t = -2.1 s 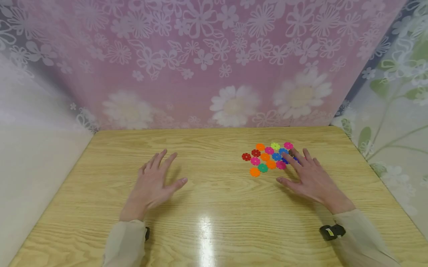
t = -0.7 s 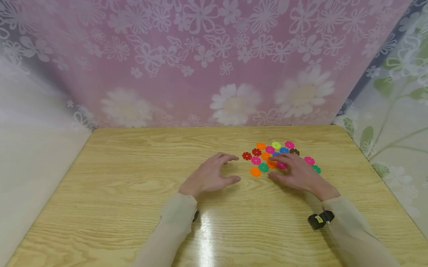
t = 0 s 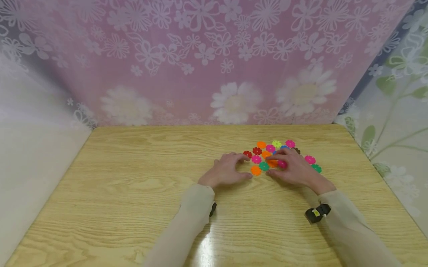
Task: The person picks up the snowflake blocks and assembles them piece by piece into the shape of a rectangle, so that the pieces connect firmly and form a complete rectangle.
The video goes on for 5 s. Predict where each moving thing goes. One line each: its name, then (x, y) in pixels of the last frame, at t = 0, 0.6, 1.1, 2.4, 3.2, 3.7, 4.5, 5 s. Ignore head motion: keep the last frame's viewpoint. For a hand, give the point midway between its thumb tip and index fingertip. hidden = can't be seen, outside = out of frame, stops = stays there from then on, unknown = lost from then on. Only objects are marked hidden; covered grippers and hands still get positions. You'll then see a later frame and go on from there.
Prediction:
orange snowflake block: (256, 171) (256, 171) (256, 171) (243, 169) (231, 164) (228, 165) stops
green snowflake block: (264, 166) (264, 166) (264, 166) (264, 166) (259, 165) (254, 165) (241, 165) (236, 164)
left hand: (256, 167) (258, 169) (260, 170) (246, 169) (235, 165) (232, 167) (230, 168) (228, 168)
right hand: (271, 166) (271, 167) (270, 167) (270, 166) (266, 163) (260, 163) (249, 163) (244, 162)

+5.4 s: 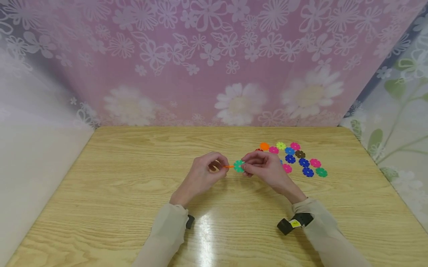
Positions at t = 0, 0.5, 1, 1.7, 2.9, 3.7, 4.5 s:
orange snowflake block: (229, 167) (228, 168) (227, 169) (223, 168) (213, 170) stops
green snowflake block: (239, 166) (237, 168) (236, 168) (232, 169) (224, 170) stops
right hand: (246, 164) (244, 166) (243, 167) (241, 171) (249, 171) (265, 164) (263, 164)

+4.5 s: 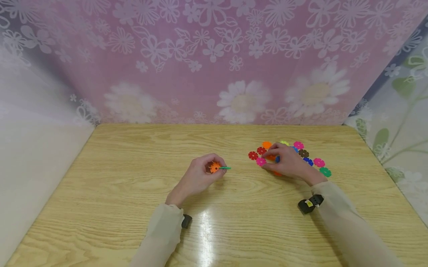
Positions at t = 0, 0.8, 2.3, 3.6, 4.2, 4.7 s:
pink snowflake block: (261, 161) (260, 163) (242, 168) (235, 170) (231, 169) (229, 168)
right hand: (266, 163) (264, 163) (250, 166) (241, 168) stops

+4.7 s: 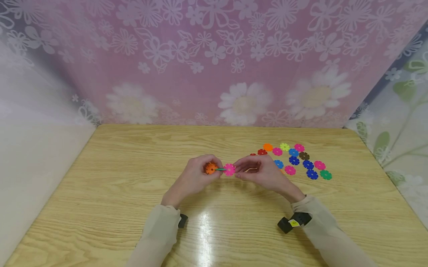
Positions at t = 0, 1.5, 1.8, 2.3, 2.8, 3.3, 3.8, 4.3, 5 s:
green snowflake block: (220, 169) (215, 169) stops
right hand: (239, 172) (260, 167) (268, 166) (279, 170) (284, 174) (284, 176) (284, 177) (283, 175) (277, 171)

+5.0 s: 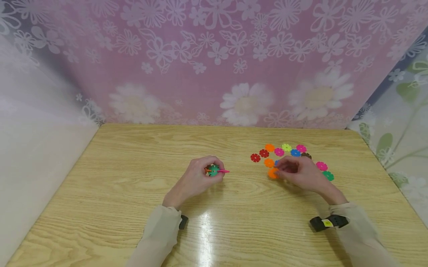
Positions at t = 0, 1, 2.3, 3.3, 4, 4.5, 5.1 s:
orange snowflake block: (273, 174) (257, 171) (240, 172) (234, 171) (233, 172) stops
right hand: (279, 172) (264, 170) (248, 169) (242, 169) (245, 169) (245, 172) (254, 166)

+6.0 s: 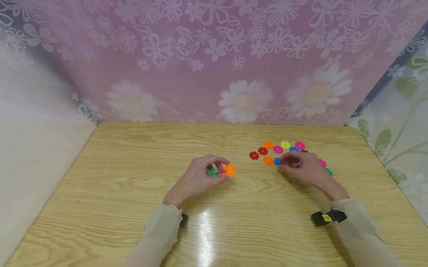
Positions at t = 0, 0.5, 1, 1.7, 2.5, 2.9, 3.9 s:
light blue snowflake block: (278, 162) (278, 161) (279, 162) (278, 162) (267, 162) (261, 162) (248, 165)
right hand: (283, 164) (285, 165) (284, 164) (283, 163) (273, 163) (269, 163) (257, 166)

